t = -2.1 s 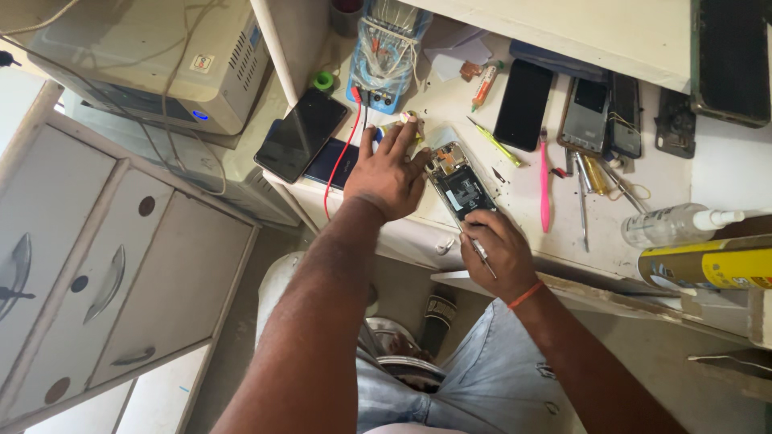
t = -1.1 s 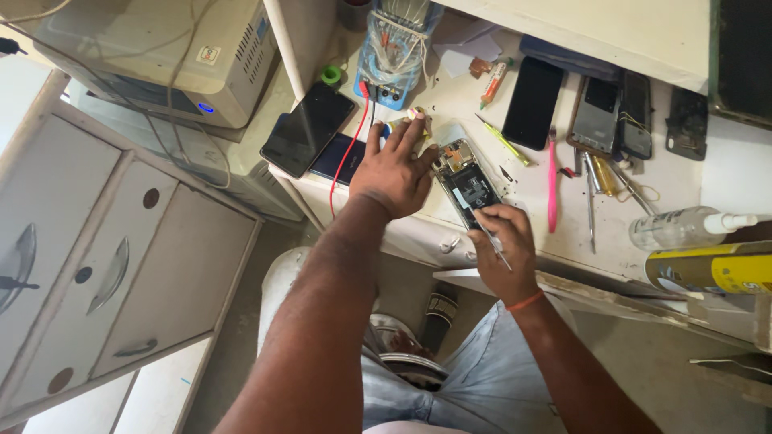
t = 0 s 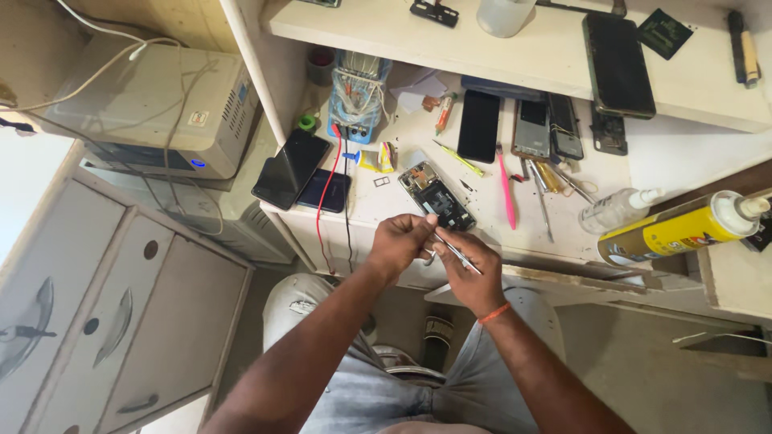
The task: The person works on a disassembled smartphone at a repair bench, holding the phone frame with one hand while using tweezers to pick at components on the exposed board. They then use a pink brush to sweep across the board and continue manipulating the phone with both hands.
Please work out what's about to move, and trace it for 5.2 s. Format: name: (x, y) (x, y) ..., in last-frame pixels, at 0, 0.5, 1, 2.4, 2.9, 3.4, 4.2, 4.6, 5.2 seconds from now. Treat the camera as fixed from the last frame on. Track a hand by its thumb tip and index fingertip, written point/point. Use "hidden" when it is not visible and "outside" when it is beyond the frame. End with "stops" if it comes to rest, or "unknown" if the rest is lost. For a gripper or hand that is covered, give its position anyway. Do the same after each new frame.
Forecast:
metal tweezers: (457, 253) (505, 236) (489, 208) stops
pink toothbrush: (505, 188) (505, 188) (505, 188) (520, 185) (479, 246) (483, 240) (475, 248) (462, 255) (433, 230)
left hand: (437, 213)/(437, 233) (403, 172)/(401, 205) (387, 169)/(389, 191) unknown
right hand: (439, 246)/(441, 229) (488, 225)/(477, 224) (480, 218)/(494, 195) (517, 201)/(522, 196) (485, 257)/(492, 249) (485, 252)/(488, 243) (482, 272)/(472, 243) (477, 283)/(460, 251) (443, 261)/(429, 227)

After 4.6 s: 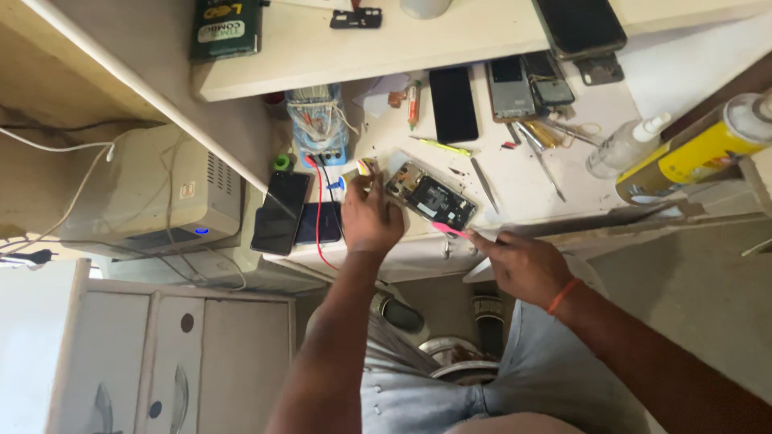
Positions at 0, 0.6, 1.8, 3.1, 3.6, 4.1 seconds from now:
pink toothbrush: (469, 237) (434, 221) (486, 241) (483, 201) (490, 203) (442, 174)
left hand: (394, 201)/(381, 164) (394, 200)/(388, 175) (397, 201)/(395, 177) (436, 209)/(386, 178) stops
right hand: (496, 258)/(468, 233) (457, 246)/(432, 216) (510, 272)/(491, 240) (504, 225)/(485, 200) (516, 228)/(491, 202) (465, 195)/(443, 170)

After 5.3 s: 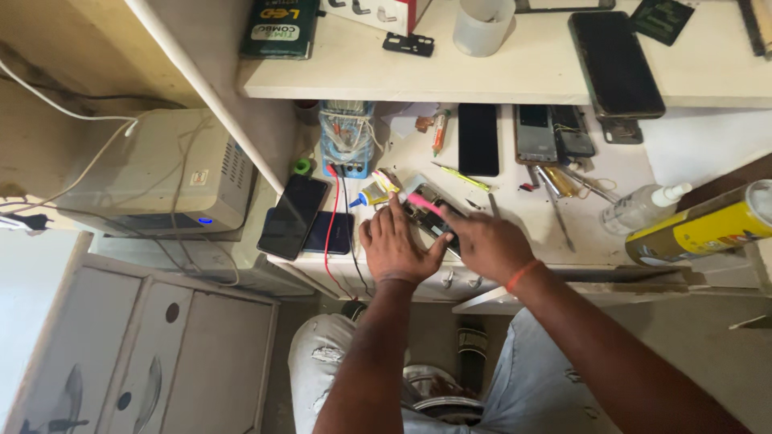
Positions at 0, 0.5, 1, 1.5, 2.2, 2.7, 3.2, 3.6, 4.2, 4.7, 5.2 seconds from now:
pink toothbrush: (440, 213) (442, 232) (427, 217) (438, 207) (465, 205) (501, 235) (497, 258) (503, 252) (477, 270) (469, 262) (482, 268)
left hand: (449, 239)/(388, 193) (442, 240)/(388, 193) (439, 239)/(388, 193) (443, 239)/(390, 195) (443, 240)/(408, 201) (441, 238)/(407, 199) (440, 239)/(406, 198) (440, 239)/(407, 198) (439, 239)/(404, 200) (420, 238)/(406, 200) (420, 238)/(409, 202)
right hand: (464, 235)/(443, 210) (471, 251)/(444, 227) (450, 238)/(431, 216) (456, 222)/(436, 201) (482, 228)/(465, 203) (525, 265)/(505, 237) (523, 289)/(503, 257) (516, 289)/(500, 259) (501, 306)/(481, 273) (494, 291)/(472, 264) (507, 297)/(486, 269)

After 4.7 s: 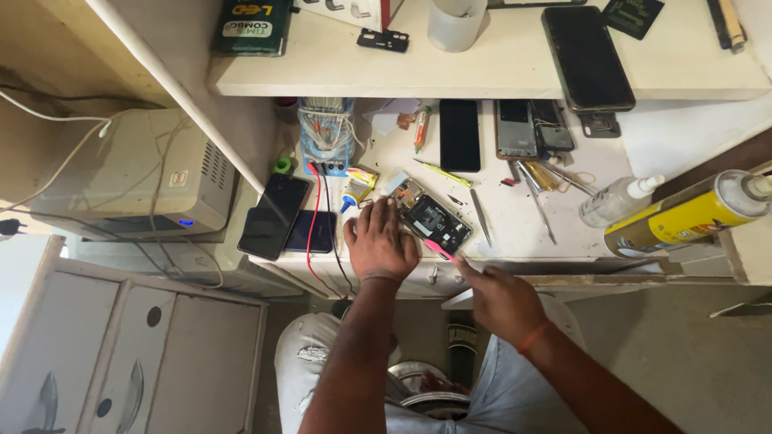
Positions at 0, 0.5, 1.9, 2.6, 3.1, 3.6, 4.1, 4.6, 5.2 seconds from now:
pink toothbrush: (454, 259) (466, 265) (451, 258) (444, 252) (431, 235) (460, 258) (470, 222) (448, 210) (464, 224)
left hand: (405, 236)/(390, 199) (405, 236)/(392, 200) (402, 240)/(392, 205) (402, 238)/(390, 202) (405, 236)/(394, 203) (407, 239)/(395, 204) (409, 238)/(395, 204) (422, 231)/(396, 204) (420, 231)/(395, 203)
right hand: (478, 287)/(456, 260) (491, 292)/(470, 266) (475, 290)/(455, 259) (469, 285)/(449, 252) (449, 266)/(433, 235) (479, 290)/(460, 259) (485, 249)/(471, 219) (463, 239)/(450, 213) (481, 255)/(467, 225)

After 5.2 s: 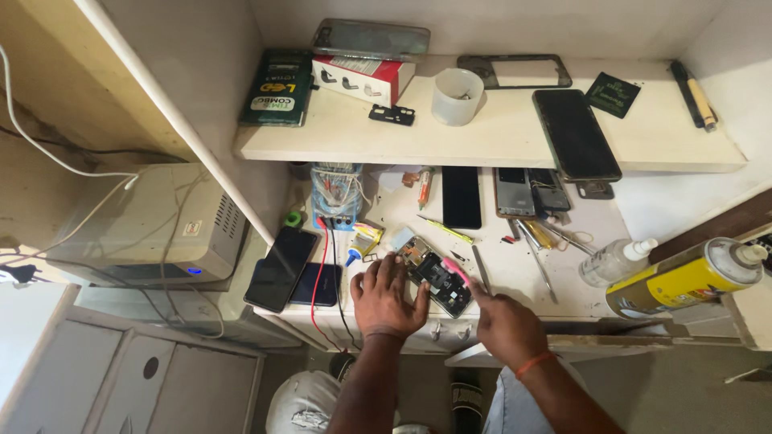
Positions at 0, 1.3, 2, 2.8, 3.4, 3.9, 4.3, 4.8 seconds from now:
pink toothbrush: (467, 280) (448, 258) (471, 278) (472, 268) (447, 310) (461, 300) (454, 303) (474, 293)
right hand: (484, 312)/(470, 280) (462, 285)/(449, 257) (488, 309)/(475, 280) (482, 291)/(477, 264) (456, 317)/(456, 312) (464, 311)/(465, 303) (465, 312)/(467, 305) (476, 304)/(478, 297)

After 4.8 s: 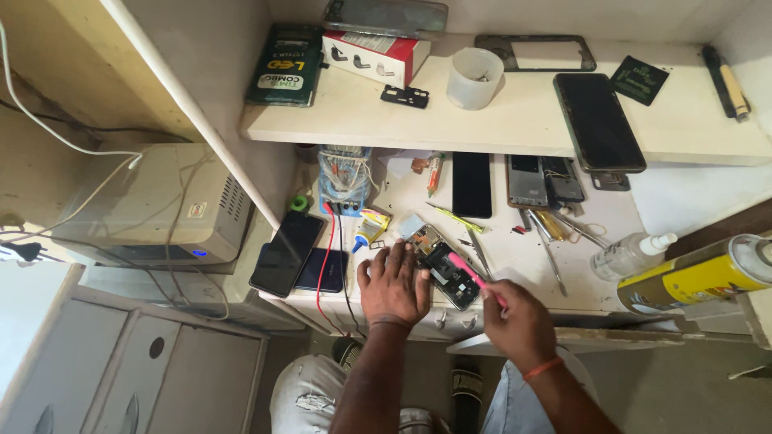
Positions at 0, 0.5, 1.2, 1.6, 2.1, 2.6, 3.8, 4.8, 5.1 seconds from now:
pink toothbrush: (481, 282) (491, 278) (484, 274) (476, 266) (470, 264) (483, 274) (482, 296) (479, 299) (479, 292)
right hand: (482, 293)/(485, 287) (510, 312)/(495, 275) (497, 306)/(483, 272) (489, 296)/(475, 265) (485, 297)/(473, 264) (499, 312)/(486, 278) (502, 326)/(482, 292) (500, 331)/(479, 299) (499, 322)/(482, 291)

